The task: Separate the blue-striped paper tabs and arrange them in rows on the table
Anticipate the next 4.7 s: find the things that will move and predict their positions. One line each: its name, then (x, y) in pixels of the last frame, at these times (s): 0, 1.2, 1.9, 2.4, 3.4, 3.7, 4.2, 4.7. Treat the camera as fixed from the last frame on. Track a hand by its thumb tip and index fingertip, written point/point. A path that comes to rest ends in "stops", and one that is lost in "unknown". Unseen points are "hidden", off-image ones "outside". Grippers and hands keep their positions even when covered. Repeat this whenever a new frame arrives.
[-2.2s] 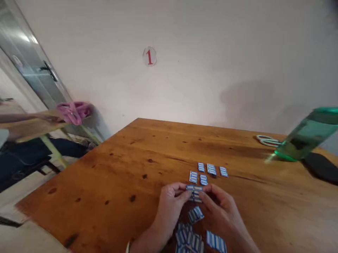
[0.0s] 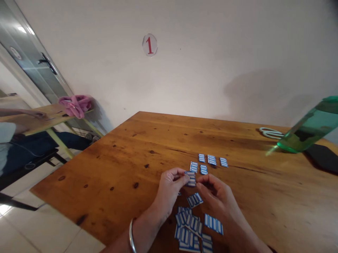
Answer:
blue-striped paper tab stack: (191, 179) (178, 167) stops
blue-striped paper strip: hidden hidden hidden (184, 205) (191, 192) (188, 196) stops
left hand: (193, 176)/(190, 177) (180, 166)/(176, 168) (177, 165)/(174, 165) stops
right hand: (196, 183)/(196, 188) (192, 204)/(190, 208) (188, 197)/(186, 199) (187, 208)/(183, 203) (192, 187)/(194, 201) (192, 189)/(188, 191) (193, 214)/(191, 226) (194, 240)/(185, 234)

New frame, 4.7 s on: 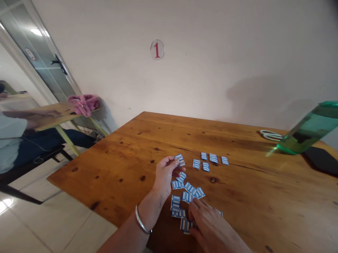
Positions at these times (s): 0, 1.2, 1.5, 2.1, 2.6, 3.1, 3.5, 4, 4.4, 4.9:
blue-striped paper tab stack: (180, 161) (191, 169) (185, 164) (184, 163) (184, 164) (196, 168) (205, 165) (206, 169) (207, 170) (210, 171)
blue-striped paper tab: hidden hidden hidden hidden (218, 224) (216, 176) (212, 165) hidden hidden hidden
blue-striped paper tab: (199, 193) (201, 180) (192, 197) (199, 193) stops
left hand: (182, 160)/(179, 161) (193, 167)/(190, 169) (186, 163)/(184, 163) (185, 163)/(182, 163) (185, 163)/(183, 163) (199, 167)/(197, 164) (207, 164)/(206, 165) (208, 168)/(207, 170) (209, 168)/(207, 171) (210, 167)/(209, 172)
right hand: (196, 226)/(189, 222) (204, 178)/(205, 186) (195, 194)/(192, 196) outside/(233, 252) (222, 225)/(221, 236) (215, 177)/(216, 185) (210, 166)/(212, 171) (211, 169)/(214, 178) (207, 171)/(209, 176) (213, 170)/(213, 173)

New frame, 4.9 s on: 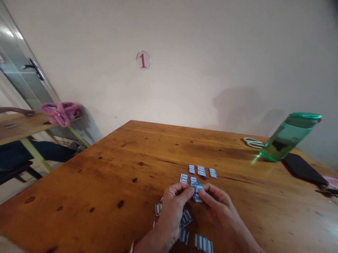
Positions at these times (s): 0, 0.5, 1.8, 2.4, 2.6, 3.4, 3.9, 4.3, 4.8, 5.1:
blue-striped paper tab stack: (197, 193) (197, 193) (180, 179) (179, 180) (179, 180) (185, 185) (186, 187) (192, 192) (198, 197) (198, 196)
blue-striped paper tab: hidden hidden outside outside outside (204, 199) (192, 190) hidden hidden hidden
left hand: (196, 187)/(196, 193) (195, 188)/(198, 194) (181, 179)/(179, 181) (181, 180)/(179, 181) (181, 180)/(179, 181) (188, 185)/(186, 187) (190, 188)/(188, 191) (193, 190)/(193, 194) (198, 193)/(192, 199) (195, 191)/(193, 201)
right hand: (199, 191)/(200, 194) (200, 192)/(202, 195) outside outside outside (204, 193)/(207, 202) (194, 187)/(197, 196) (194, 189)/(192, 192) (200, 193)/(200, 198) (201, 192)/(201, 197)

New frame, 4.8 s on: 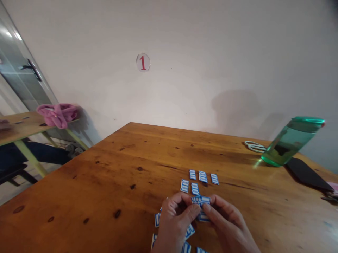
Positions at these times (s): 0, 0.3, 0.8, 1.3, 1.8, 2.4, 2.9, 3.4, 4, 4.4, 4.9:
blue-striped paper tab stack: (201, 207) (201, 207) (201, 206) (198, 204) (207, 197) (209, 200) (200, 207) (193, 212) stops
left hand: (200, 204)/(194, 210) (197, 201)/(196, 212) (200, 203)/(197, 211) (202, 203)/(199, 213) (191, 195)/(196, 193) outside/(196, 226) (179, 210)/(186, 199) (181, 219)/(184, 199) (189, 237)/(189, 206) (192, 240)/(190, 206) (192, 243)/(190, 206)
right hand: (203, 204)/(202, 209) (204, 203)/(204, 208) (203, 202)/(203, 209) (198, 204)/(192, 199) (207, 195)/(209, 199) (211, 197)/(214, 203) (200, 210)/(194, 216) stops

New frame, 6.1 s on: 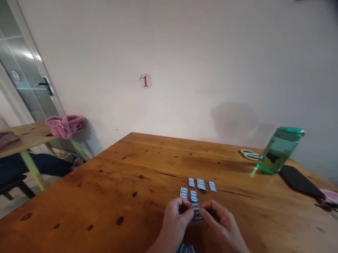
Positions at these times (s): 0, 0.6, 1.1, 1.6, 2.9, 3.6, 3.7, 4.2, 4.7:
blue-striped paper tab stack: (196, 211) (196, 214) (207, 201) hidden (204, 197) stops
left hand: (195, 212)/(192, 212) (193, 212)/(193, 213) (179, 197)/(184, 199) (175, 194)/(180, 197) (176, 196)/(181, 198) (176, 196)/(181, 198) (176, 196)/(181, 199) (176, 194)/(181, 197) (183, 196)/(187, 201)
right hand: (198, 206)/(200, 215) (200, 211)/(203, 220) (208, 197)/(210, 203) unknown

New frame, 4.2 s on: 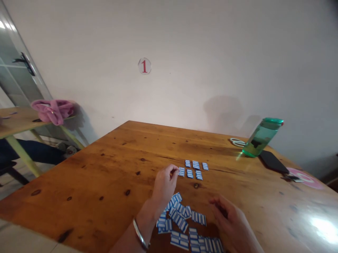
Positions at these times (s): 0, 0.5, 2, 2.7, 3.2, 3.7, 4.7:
blue-striped paper tab: hidden hidden (166, 168) (165, 170) (169, 171) (185, 180) (186, 179)
blue-striped paper tab: hidden hidden (178, 198) (178, 198) (182, 194) (195, 177) (191, 184)
left hand: (177, 171)/(180, 173) (184, 171)/(187, 174) (167, 164)/(169, 162) (157, 161)/(167, 162) (172, 168)/(173, 167) (191, 179)/(194, 183) (194, 180)/(192, 186)

